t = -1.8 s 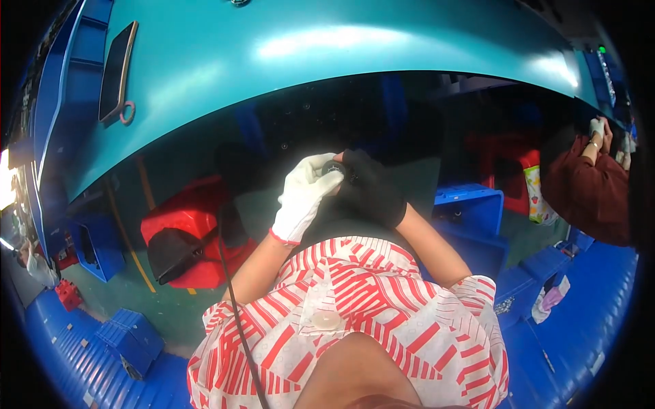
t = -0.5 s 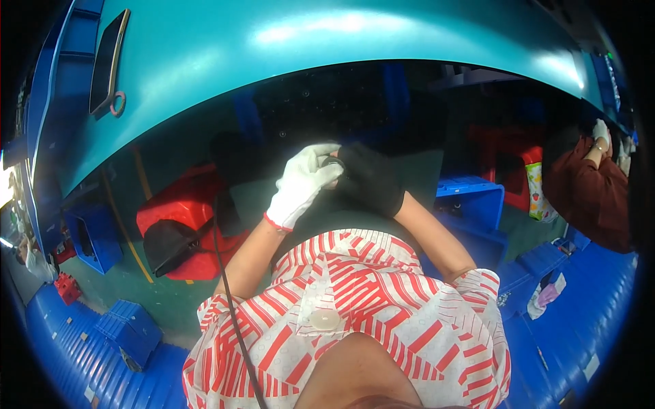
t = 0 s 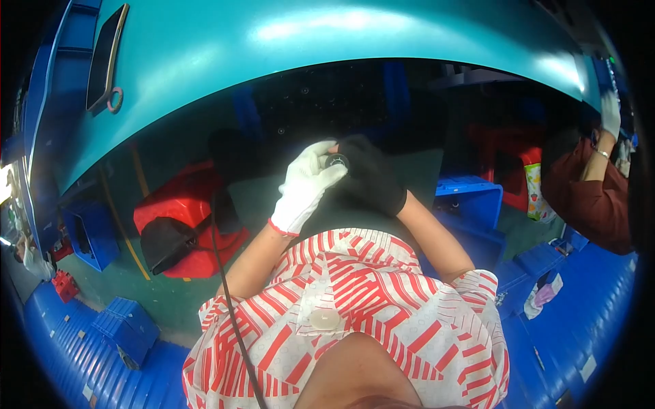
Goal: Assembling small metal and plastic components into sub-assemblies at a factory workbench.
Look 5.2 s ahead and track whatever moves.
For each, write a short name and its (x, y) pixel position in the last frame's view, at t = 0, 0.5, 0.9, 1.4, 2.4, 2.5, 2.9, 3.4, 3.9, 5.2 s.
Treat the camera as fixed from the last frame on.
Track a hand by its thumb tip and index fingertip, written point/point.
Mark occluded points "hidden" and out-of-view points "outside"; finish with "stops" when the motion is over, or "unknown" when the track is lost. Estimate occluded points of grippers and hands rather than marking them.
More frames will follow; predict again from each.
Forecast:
left hand: (344, 167)/(338, 142) (340, 173)/(336, 147) (342, 168)/(336, 144) (339, 174)/(337, 147) (341, 168)/(338, 142) (341, 167)/(337, 141) (341, 170)/(336, 146) (323, 157)/(334, 146) (331, 173)/(333, 155) (321, 172)/(311, 145)
right hand: (335, 176)/(339, 151) (338, 185)/(337, 159) (334, 180)/(337, 156) (337, 187)/(334, 162) (335, 179)/(343, 154) (335, 179)/(343, 153) (337, 185)/(341, 161) (340, 180)/(340, 148) (353, 156)/(348, 180) (461, 53)/(433, 43)

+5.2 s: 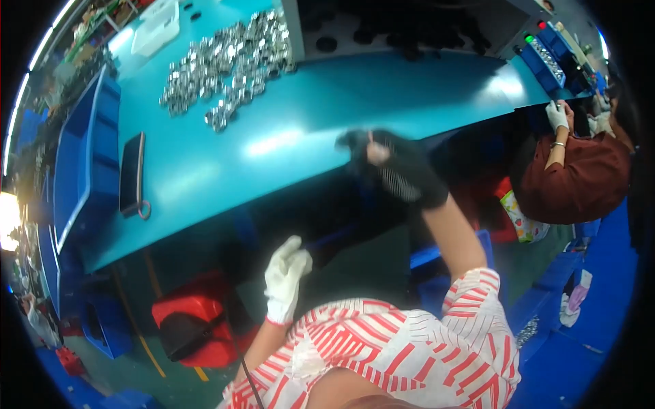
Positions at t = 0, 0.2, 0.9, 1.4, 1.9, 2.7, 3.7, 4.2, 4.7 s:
black rubber toy tire: (353, 141) (333, 237) (316, 255) (313, 253) (313, 253) (312, 253) (297, 251) (297, 249) (297, 242)
chrome wheel hub: (218, 122) (218, 122) (218, 122) (218, 122) (218, 122) (218, 122) (218, 122) (241, 127) hidden
left hand: (305, 259)/(296, 240) (330, 265)/(303, 222) (328, 272)/(302, 236) (304, 258)/(308, 243) (306, 259)/(307, 242) (304, 259)/(309, 243) (302, 258)/(295, 239) (294, 252)/(291, 235) (293, 245)/(297, 232)
right hand: (372, 146)/(356, 144) (345, 227)/(327, 231) (327, 253)/(318, 246) (313, 269)/(316, 241) (316, 269)/(316, 242) (316, 267)/(316, 242) (286, 222)/(284, 207) (249, 118)/(245, 112) (305, 247)/(296, 237)

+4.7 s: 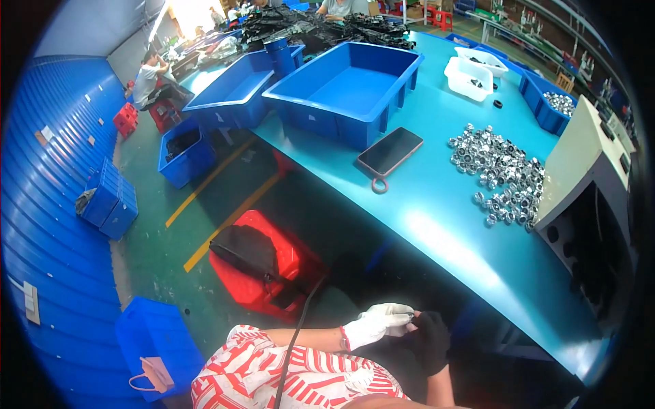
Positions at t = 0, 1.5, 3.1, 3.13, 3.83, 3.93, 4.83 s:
black rubber toy tire: (411, 317) hidden (396, 319) (398, 317) (399, 318) (398, 318) (398, 324)
left hand: (406, 316)/(414, 311) (397, 339)/(394, 327) (397, 317)/(399, 317) (400, 312)/(402, 313) (401, 322)/(404, 313) (401, 322)/(404, 311) (401, 330)/(403, 312)
right hand: (414, 325)/(419, 314) (390, 341)/(396, 334) (399, 326)/(403, 313) (404, 321)/(408, 309) (398, 331)/(409, 315) (397, 331)/(406, 317) (394, 332)/(406, 322)

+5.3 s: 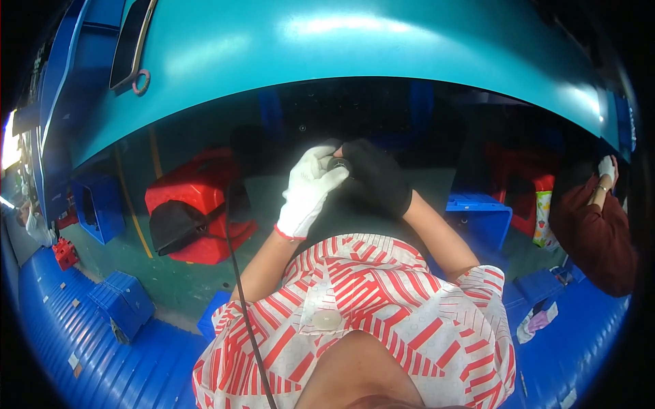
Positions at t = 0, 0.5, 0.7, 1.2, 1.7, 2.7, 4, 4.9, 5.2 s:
black rubber toy tire: (339, 166) (338, 169) (338, 172) (342, 172) (343, 170) (358, 155) hidden hidden hidden
chrome wheel hub: (339, 166) (339, 169) (338, 171) (343, 171) (348, 165) (359, 153) hidden hidden hidden
black rubber toy tire: hidden hidden hidden hidden hidden hidden (436, 74) (331, 170) (329, 162)
left hand: (347, 175)/(339, 151) (344, 172)/(333, 145) (342, 174)/(337, 150) (348, 176)/(338, 146) (350, 173)/(343, 149) (321, 157)/(325, 144) (333, 166)/(325, 141) (345, 190)/(327, 145) (315, 165)/(318, 146)
right hand: (345, 178)/(341, 156) (341, 179)/(341, 160) (340, 187)/(339, 161) (346, 182)/(343, 161) (345, 182)/(342, 161) (374, 134)/(351, 165) (446, 95)/(438, 73) (349, 160)/(332, 170) (335, 181)/(334, 144)

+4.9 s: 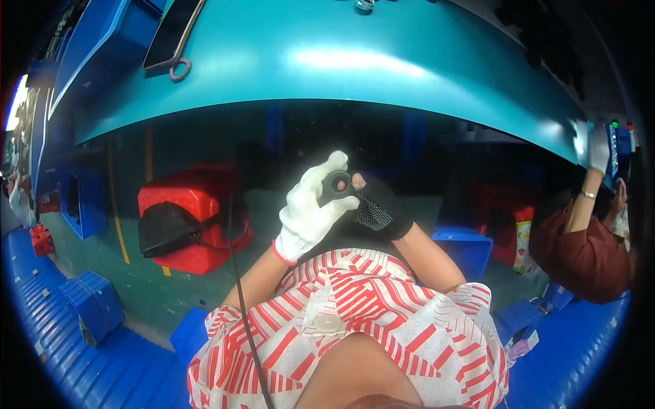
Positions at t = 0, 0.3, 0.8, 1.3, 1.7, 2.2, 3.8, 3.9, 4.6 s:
black rubber toy tire: (339, 184) (337, 176) (337, 177) (317, 179) (309, 170) (316, 166) (339, 196) (341, 195) (344, 186)
chrome wheel hub: (364, 4) (364, 4) (364, 4) (364, 4) (360, 6) (325, 161) hidden hidden hidden
left hand: (348, 204)/(337, 161) (324, 178)/(327, 162) (324, 180)/(329, 165) (336, 189)/(323, 159) (308, 175)/(311, 154) (303, 169)/(318, 144) (349, 204)/(341, 198) (351, 204)/(343, 201) (347, 188)/(341, 180)
right hand: (357, 175)/(339, 184) (341, 194)/(345, 160) (340, 193)/(347, 155) (338, 188)/(321, 166) (368, 32)/(367, 10) (344, 161)/(335, 149) (336, 214)/(339, 189) stops

